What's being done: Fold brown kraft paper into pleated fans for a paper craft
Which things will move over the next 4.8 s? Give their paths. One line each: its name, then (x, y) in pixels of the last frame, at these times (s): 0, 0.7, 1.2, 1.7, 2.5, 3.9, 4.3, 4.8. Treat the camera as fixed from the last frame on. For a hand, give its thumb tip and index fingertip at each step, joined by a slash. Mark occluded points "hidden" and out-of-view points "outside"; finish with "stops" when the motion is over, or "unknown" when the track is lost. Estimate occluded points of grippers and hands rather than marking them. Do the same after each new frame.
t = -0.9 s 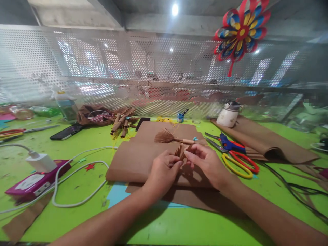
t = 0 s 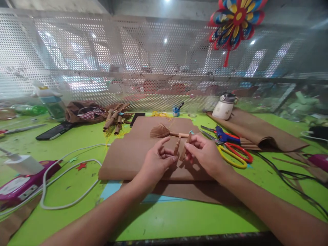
small pleated brown paper fan: (181, 149) (180, 148) (177, 148) (175, 145) (173, 146) (185, 150) (201, 126) (180, 132)
left hand: (180, 159)/(170, 139) (184, 157)/(187, 159) (186, 160)/(187, 157) (183, 155)/(182, 154) (179, 154)/(179, 152) (185, 160)/(185, 165) (179, 155)/(181, 157) (183, 172)/(181, 169)
right hand: (184, 144)/(186, 146) (181, 148)/(182, 148) (180, 149)/(183, 148) (180, 151)/(182, 154) (184, 144)/(182, 149) (178, 153)/(180, 156) (196, 128)/(195, 128) (176, 131)/(177, 130)

